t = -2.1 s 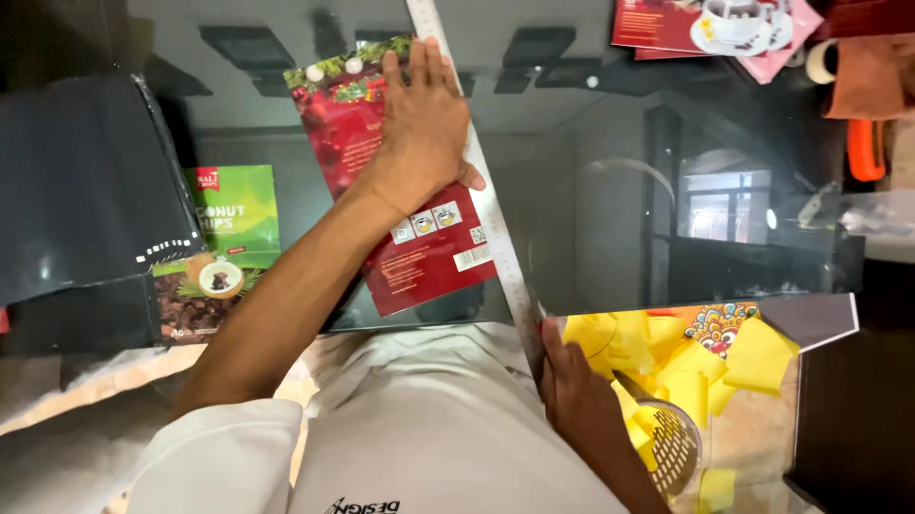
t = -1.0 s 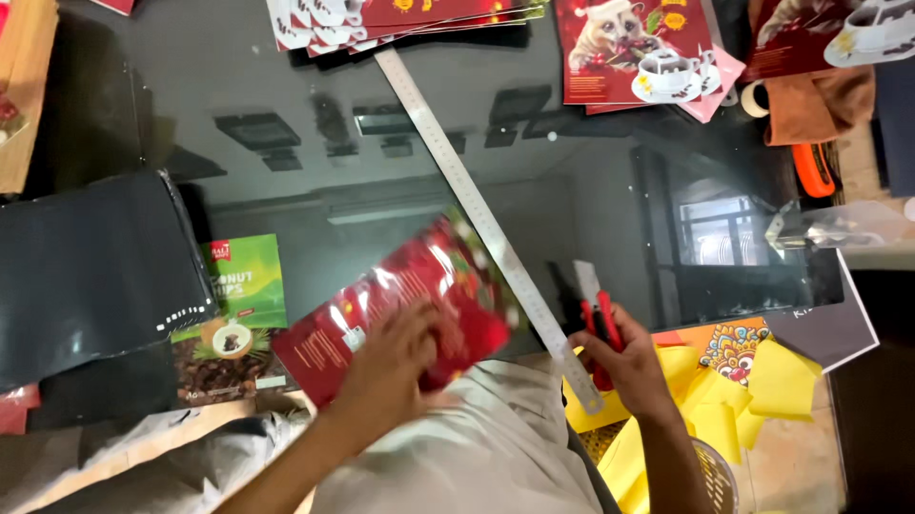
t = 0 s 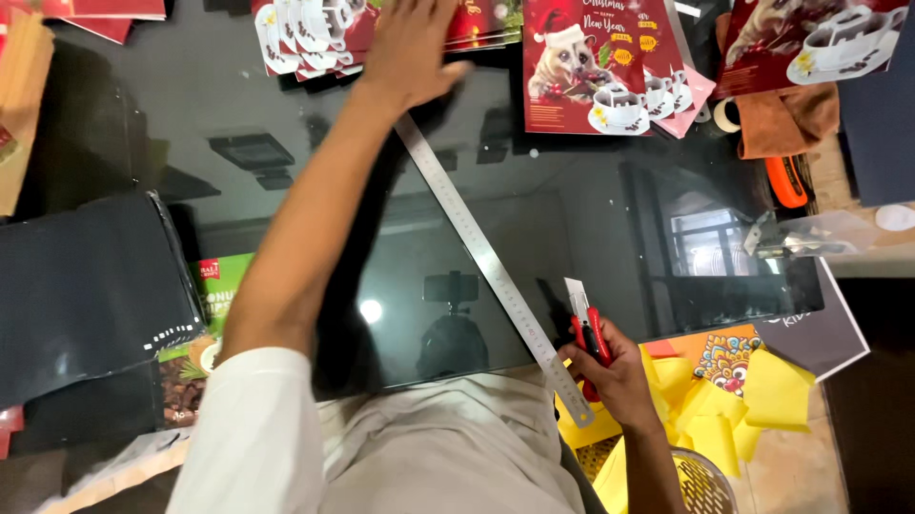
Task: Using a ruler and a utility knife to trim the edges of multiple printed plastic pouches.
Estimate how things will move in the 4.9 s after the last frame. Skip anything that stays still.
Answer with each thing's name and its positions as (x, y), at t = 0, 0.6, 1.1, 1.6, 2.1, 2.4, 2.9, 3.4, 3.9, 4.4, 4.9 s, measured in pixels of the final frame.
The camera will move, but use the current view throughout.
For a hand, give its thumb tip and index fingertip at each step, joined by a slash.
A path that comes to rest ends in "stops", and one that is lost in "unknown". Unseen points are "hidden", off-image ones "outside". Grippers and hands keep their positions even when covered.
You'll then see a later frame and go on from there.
steel ruler: (486, 257) (489, 250) (475, 245) (437, 250) (440, 257) (438, 256) (440, 256) (446, 254) (449, 254) (450, 257) (463, 260)
red utility knife: (588, 336) (593, 320) (585, 327) (542, 363) (539, 363) (539, 362) (542, 363) (443, 180) (399, 157) (522, 376) (564, 361)
red Christmas coffee pouch: (345, 190) (338, 269) (338, 279) (347, 248) (345, 242) (345, 240) (344, 241) (350, 245) (351, 243) (350, 247) (314, 293)
right hand: (565, 344)/(571, 333) (564, 347)/(569, 312) (549, 360)/(561, 320) (511, 378)/(522, 345) (509, 378)/(520, 347) (509, 378)/(521, 347) (510, 379)/(522, 346) (452, 207)/(444, 156) (394, 193)/(397, 140) (524, 406)/(525, 363) (530, 386)/(548, 356)

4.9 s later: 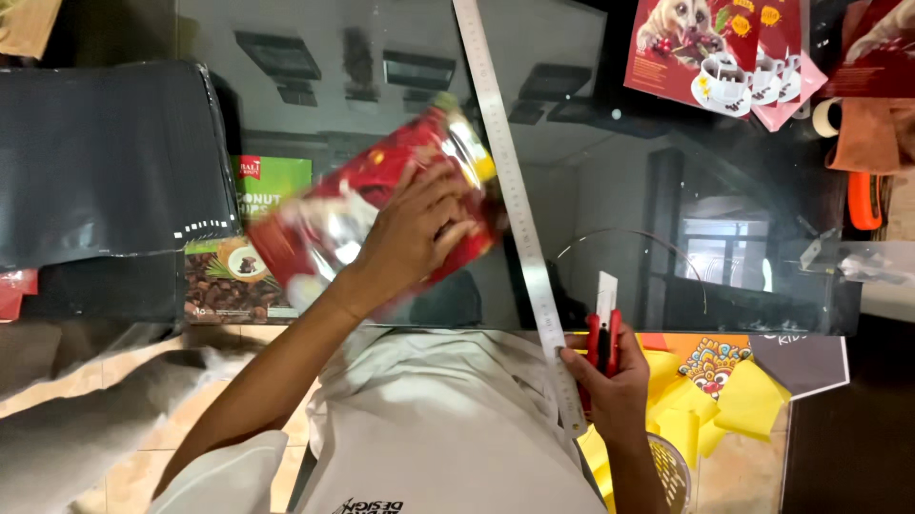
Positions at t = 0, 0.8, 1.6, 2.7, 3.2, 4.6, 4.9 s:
red utility knife: (603, 337) (573, 337) (572, 335) (523, 155) (647, 390) (592, 326) (569, 334)
red Christmas coffee pouch: (379, 214) (391, 189) (397, 181) (392, 189) (380, 198) (423, 193) (426, 177)
left hand: (476, 225)/(458, 217) (519, 216)/(505, 121) (525, 215)/(510, 117) (508, 186)/(508, 125) (560, 251)/(546, 160) (448, 154)/(448, 83) (481, 143)/(482, 74)
right hand: (563, 354)/(586, 328) (544, 342)/(561, 318) (541, 343)/(559, 315) (522, 202)/(530, 141) (617, 387)/(634, 372) (561, 337)/(562, 316) (543, 339)/(550, 322)

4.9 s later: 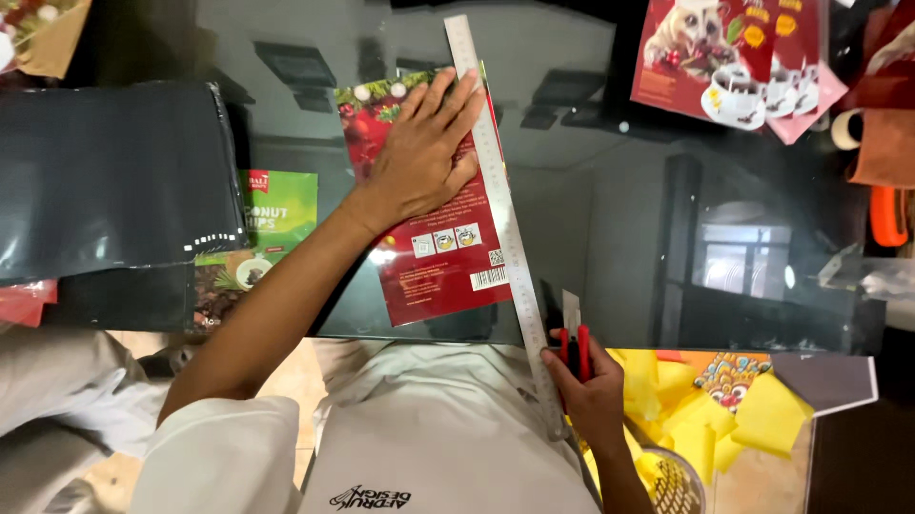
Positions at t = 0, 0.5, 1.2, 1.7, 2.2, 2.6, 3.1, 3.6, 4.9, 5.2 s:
steel ruler: (506, 228) (506, 219) (503, 217) (504, 215) (507, 225) (506, 221) (505, 219) (528, 242) (555, 235) (553, 236)
red utility knife: (573, 350) (568, 349) (569, 350) (578, 324) (499, 106) (531, 258) (667, 383) (607, 345) (640, 332) (641, 331)
red Christmas coffee pouch: (429, 193) (428, 192) (426, 191) (424, 192) (430, 195) (426, 193) (416, 185) (422, 262) (765, 36) (765, 36)
left hand: (483, 159)/(484, 91) (509, 197)/(483, 85) (508, 208)/(479, 84) (505, 206)/(478, 83) (495, 190)/(487, 88) (503, 208)/(482, 85) (533, 297)/(568, 278) (483, 309)/(473, 253) (654, 23)/outside (522, 45)/(579, 24)
right hand: (546, 355)/(554, 337) (537, 356)/(550, 337) (539, 356)/(554, 337) (551, 332)/(563, 319) (503, 134)/(500, 82) (533, 299)/(538, 247) (635, 386)/(650, 373) (582, 353)/(591, 326) (612, 335)/(611, 329) (602, 340)/(613, 324)

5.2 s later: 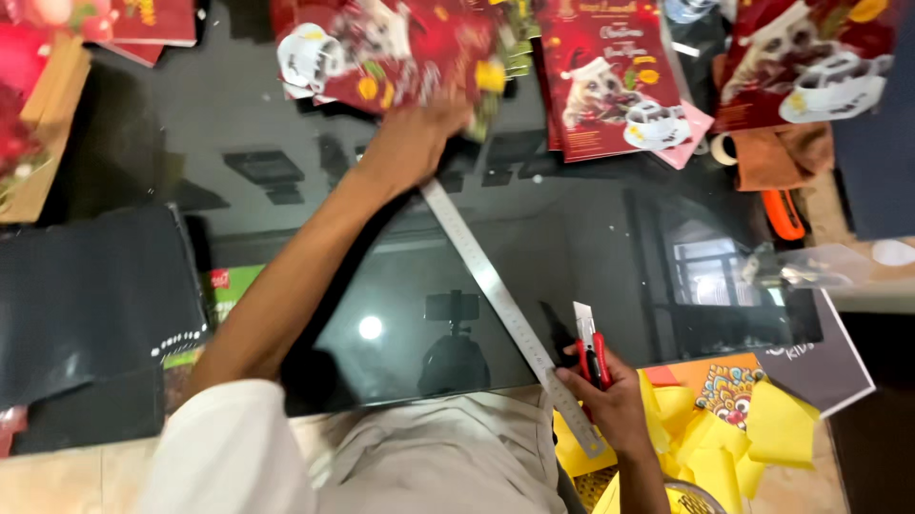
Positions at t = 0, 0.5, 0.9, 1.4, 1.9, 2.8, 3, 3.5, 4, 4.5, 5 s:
steel ruler: (489, 283) (463, 279) (426, 287) (420, 281) (421, 282) (420, 279) (419, 280) (418, 279) (426, 277) stops
red utility knife: (592, 357) (567, 343) (530, 381) (528, 385) (529, 387) (531, 388) (530, 388) (527, 388) (409, 191) (383, 189) (507, 397)
red Christmas coffee pouch: (393, 54) (349, 291) (349, 278) (344, 276) (339, 277) (338, 278) (339, 276) (345, 280) (356, 277) stops
left hand: (431, 130)/(473, 107) (340, 333)/(351, 291) (388, 248)/(377, 195) (415, 266)/(371, 190) (418, 271)/(372, 190) (419, 274)/(372, 189) (420, 275)/(371, 189) (422, 279)/(371, 190) (434, 288)/(378, 184) (436, 286)/(382, 184) (434, 287)/(383, 192)
right hand: (558, 372)/(566, 355) (536, 374)/(541, 331) (503, 398)/(512, 367) (497, 398)/(512, 371) (496, 400)/(512, 371) (497, 401)/(513, 373) (496, 402)/(513, 373) (496, 399)/(514, 375) (420, 210)/(406, 164) (385, 218)/(382, 173) (512, 431)/(507, 383)

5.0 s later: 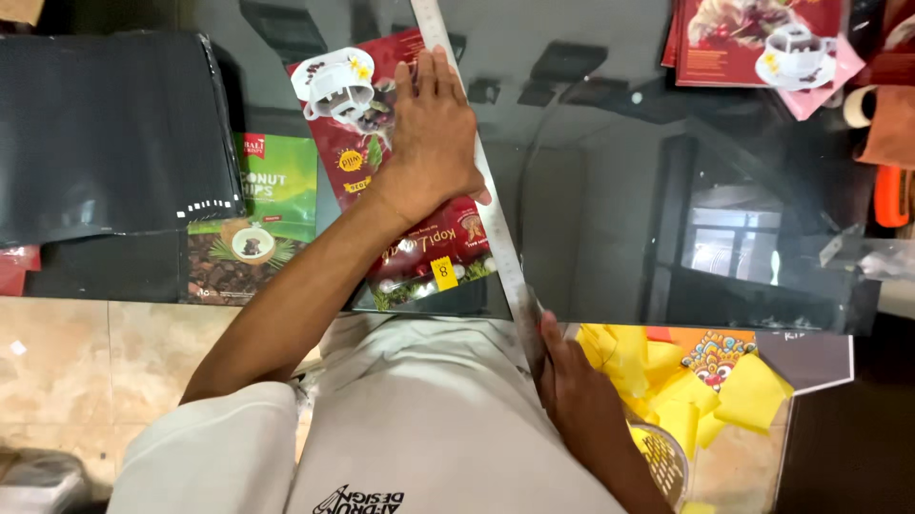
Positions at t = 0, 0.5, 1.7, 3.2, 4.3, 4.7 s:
red utility knife: (545, 328) (571, 335) (557, 331) (565, 311) (532, 322) (561, 191)
red Christmas coffee pouch: (396, 171) (400, 190) (384, 166) (379, 162) (381, 160) (389, 168)
left hand: (489, 200)/(454, 75) (488, 226)/(447, 148) (442, 129)/(440, 64) (474, 181)/(432, 54) (475, 175)/(437, 64) (477, 181)/(440, 52)
right hand: (543, 362)/(547, 315) (555, 347)/(566, 321) (527, 343)/(546, 320) (542, 323)/(555, 300) (530, 357)/(536, 312) (521, 226)/(563, 175)

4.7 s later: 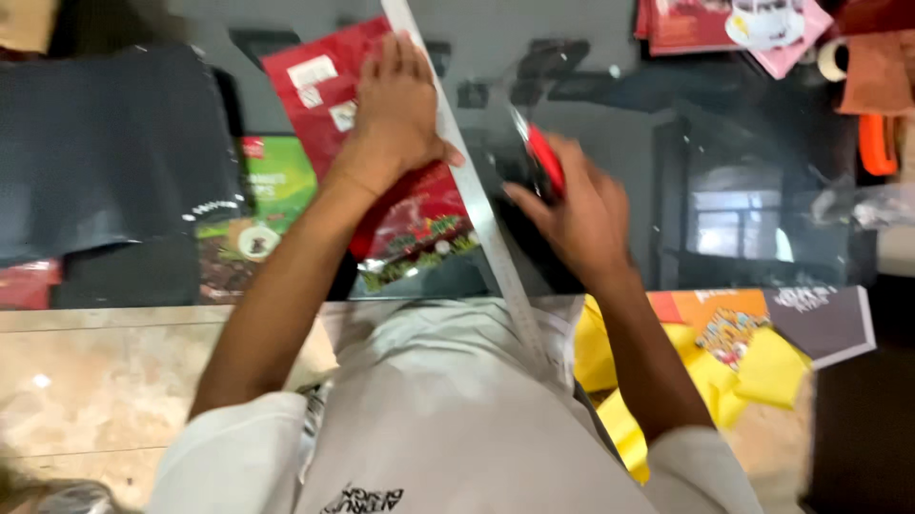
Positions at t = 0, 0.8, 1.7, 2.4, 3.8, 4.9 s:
steel ruler: (469, 183) (466, 187) (514, 184) (513, 176) (518, 175) (515, 212)
red utility knife: (542, 157) (539, 314) (576, 294) (582, 295) (519, 102) (559, 314)
red Christmas coffee pouch: (375, 154) (369, 143) (400, 166) (399, 165) (389, 172) (398, 201)
left hand: (461, 159)/(413, 37) (402, 215)/(437, 210) (518, 175)/(515, 95) (528, 188)/(507, 87) (511, 153)/(506, 95) (470, 302)/(474, 199)
right hand: (507, 196)/(543, 142) (521, 325)/(524, 301) (548, 301)/(557, 284) (551, 302)/(559, 286) (525, 145)/(524, 92) (542, 318)/(540, 286)

